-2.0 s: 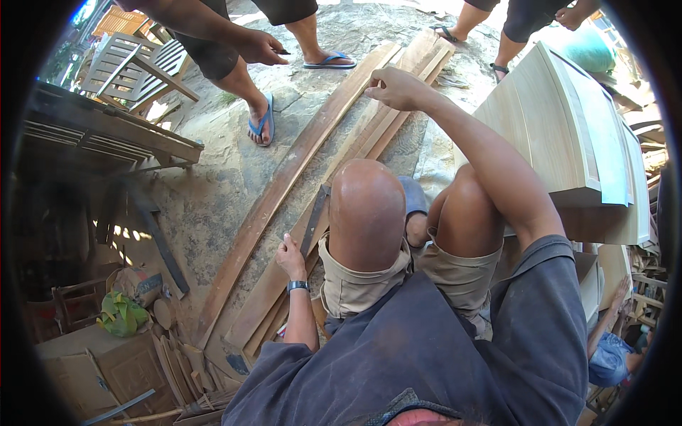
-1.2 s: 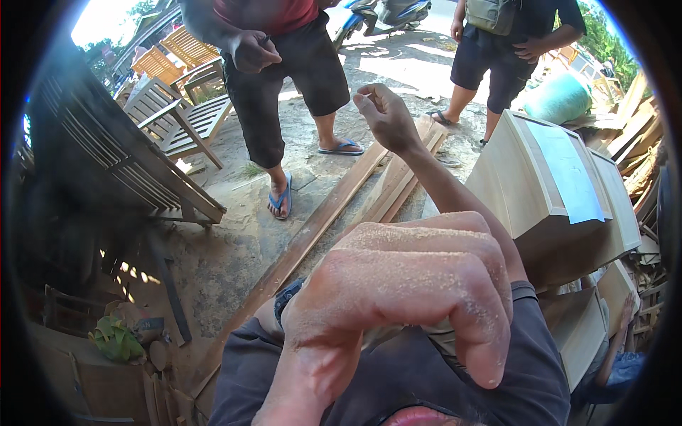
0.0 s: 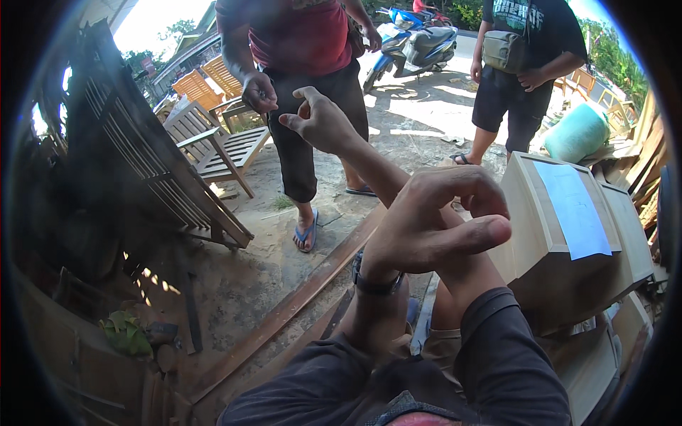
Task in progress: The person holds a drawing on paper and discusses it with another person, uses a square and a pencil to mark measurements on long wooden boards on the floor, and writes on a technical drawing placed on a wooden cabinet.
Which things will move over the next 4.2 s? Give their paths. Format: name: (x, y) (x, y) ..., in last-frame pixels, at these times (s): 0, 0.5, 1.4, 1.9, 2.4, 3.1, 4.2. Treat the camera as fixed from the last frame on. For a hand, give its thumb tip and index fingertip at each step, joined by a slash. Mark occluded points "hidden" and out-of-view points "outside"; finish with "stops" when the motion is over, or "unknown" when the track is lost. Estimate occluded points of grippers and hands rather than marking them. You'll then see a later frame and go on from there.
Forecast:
black pen: hidden hidden hidden (327, 100) (333, 94) (448, 95) (598, 214)
left hand: (500, 232)/(491, 219) (333, 161)/(362, 156) (389, 169)/(381, 165) (385, 167)/(379, 166) (385, 163)/(381, 162) (375, 161)/(391, 159) (457, 185)/(459, 188)
right hand: (285, 121)/(304, 97) (331, 125)/(339, 113) (321, 114)/(336, 96) (325, 110)/(335, 93) (342, 100)/(339, 94) (444, 93)/(452, 90) (580, 220)/(597, 207)

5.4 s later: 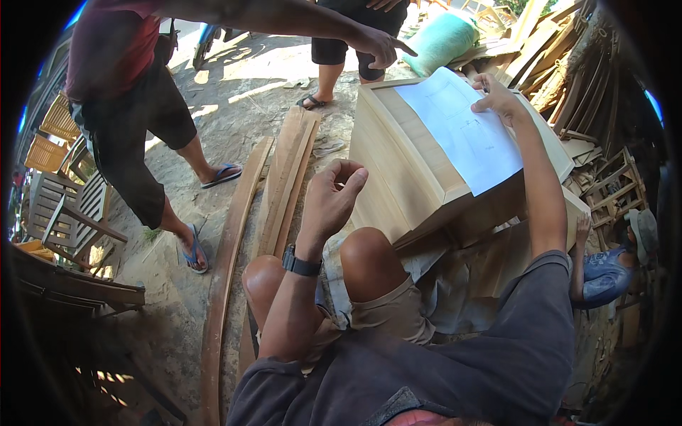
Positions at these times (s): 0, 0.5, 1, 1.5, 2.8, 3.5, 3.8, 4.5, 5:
black pen: (480, 89) (494, 73) (456, 76) (487, 103) (469, 106) (468, 109) (467, 103) (444, 106) (461, 95)
white paper sheet with technical drawing: (464, 128) (483, 125) (463, 141) (466, 149) (459, 150) stops
left hand: (363, 171)/(360, 171) (389, 131)/(382, 128) (424, 163)/(418, 141) (439, 167)/(426, 147) (432, 163)/(419, 133) (432, 157)/(419, 133) (432, 161)/(421, 136) stops
right hand: (474, 109)/(473, 80) (482, 83)/(476, 77) (455, 97)/(449, 80) (477, 114)/(481, 106) (457, 104)/(451, 103) (450, 108)/(447, 110) (449, 101)/(443, 103) (427, 113)/(432, 103) (442, 95)/(432, 94)

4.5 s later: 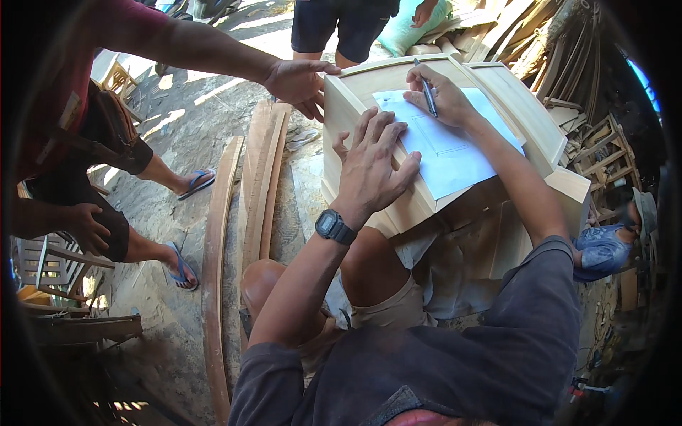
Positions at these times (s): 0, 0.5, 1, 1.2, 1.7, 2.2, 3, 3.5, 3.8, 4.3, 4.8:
black pen: (425, 88) (444, 75) (440, 83) (440, 83) (439, 84) (439, 84) (440, 83) (437, 83) stops
right hand: (406, 97)/(411, 85) (423, 76)/(410, 76) (417, 89)/(412, 88) stops

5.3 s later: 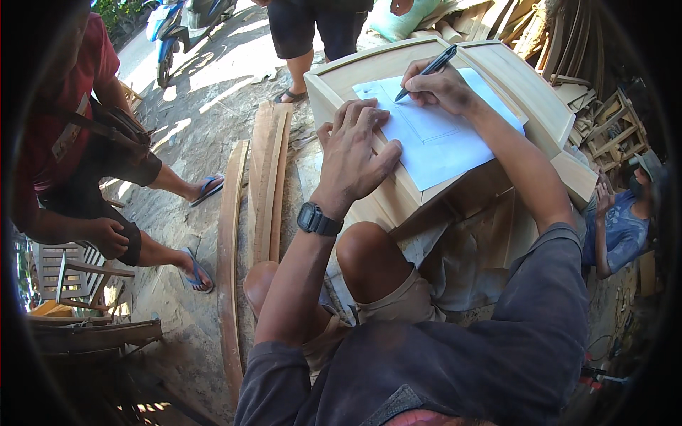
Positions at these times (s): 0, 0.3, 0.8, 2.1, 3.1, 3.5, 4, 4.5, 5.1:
black pen: (426, 72) (433, 62) (421, 71) (440, 86) (447, 66) (453, 67) (421, 66) stops
right hand: (408, 85)/(405, 87) (410, 65)/(406, 67) (402, 76)/(397, 77) (418, 92)/(415, 92) (428, 69)/(426, 71) (433, 70)/(431, 74) (399, 73)/(396, 74) stops

